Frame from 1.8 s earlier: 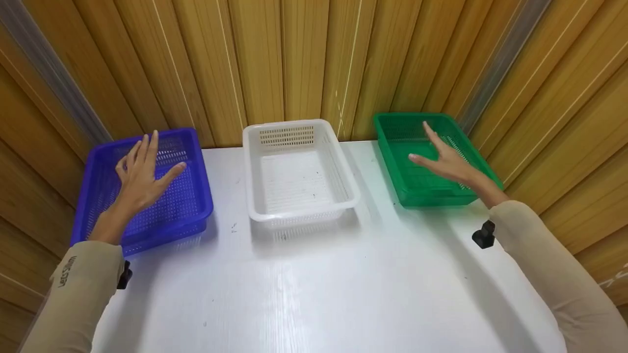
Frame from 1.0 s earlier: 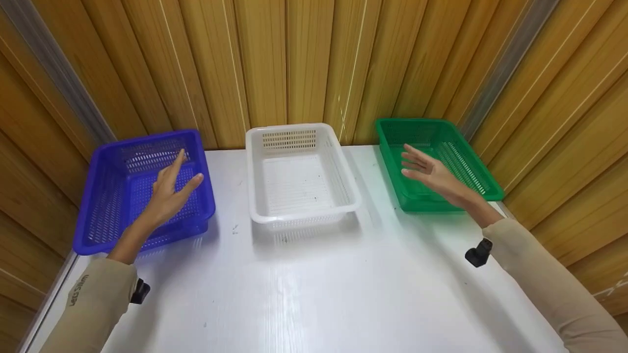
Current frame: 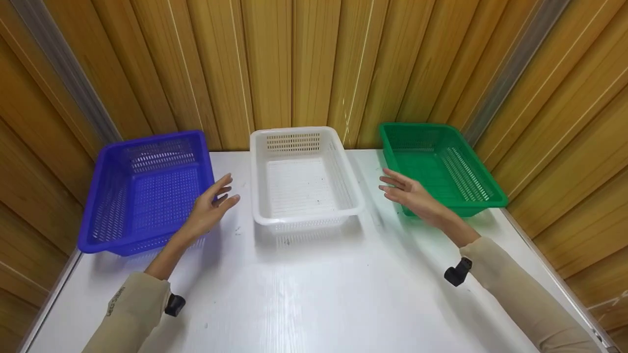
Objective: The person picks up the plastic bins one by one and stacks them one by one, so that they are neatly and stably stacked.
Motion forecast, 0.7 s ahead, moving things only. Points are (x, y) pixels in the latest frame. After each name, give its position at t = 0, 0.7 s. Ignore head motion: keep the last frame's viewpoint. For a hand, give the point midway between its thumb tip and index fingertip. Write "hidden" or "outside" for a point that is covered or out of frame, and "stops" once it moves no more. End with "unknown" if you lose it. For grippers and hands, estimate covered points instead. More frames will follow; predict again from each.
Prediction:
left hand: (239, 188) (262, 202)
right hand: (390, 182) (370, 200)

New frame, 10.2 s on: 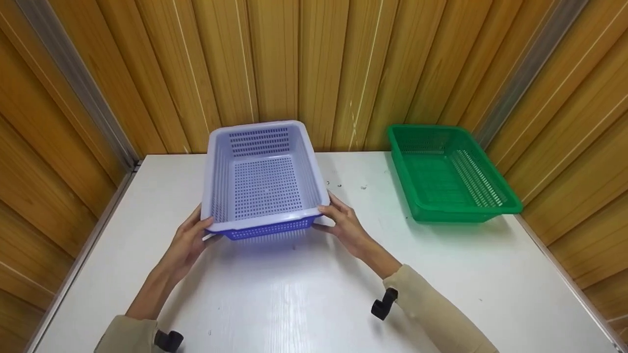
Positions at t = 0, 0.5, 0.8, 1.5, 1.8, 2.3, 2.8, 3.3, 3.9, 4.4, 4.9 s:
blue plastic basket: (269, 229) (240, 237) (236, 237) (234, 236) (235, 235) (227, 239) stops
green plastic basket: (450, 174) (450, 174) (450, 174) (450, 174) (450, 174) (450, 174) (450, 174) (450, 174) (450, 174) (412, 162) (417, 167)
left hand: (216, 211) (216, 213) (215, 214) (213, 213) (214, 211) (212, 201) (265, 190) (339, 200) (385, 214) (389, 199) (385, 196)
right hand: (326, 201) (325, 203) (326, 203) (325, 203) (325, 203) (342, 199) (404, 185) (473, 184) (496, 192) (482, 187) (478, 195)

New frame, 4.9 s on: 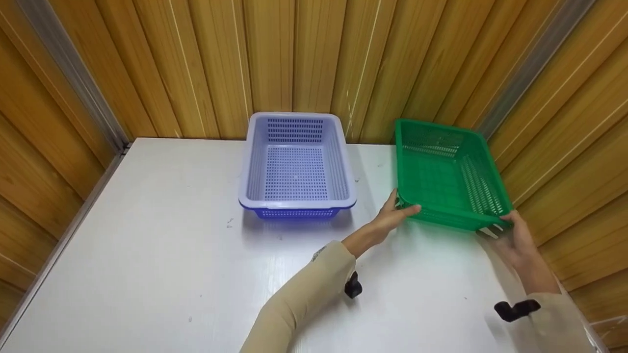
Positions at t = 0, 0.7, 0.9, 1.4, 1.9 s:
green plastic basket: (449, 175) (446, 172) (445, 164) (426, 145) (385, 140)
left hand: (412, 198) (407, 192) (403, 187) (374, 174) (332, 171)
right hand: (504, 210) (509, 210) (512, 204) (499, 189) (460, 179)

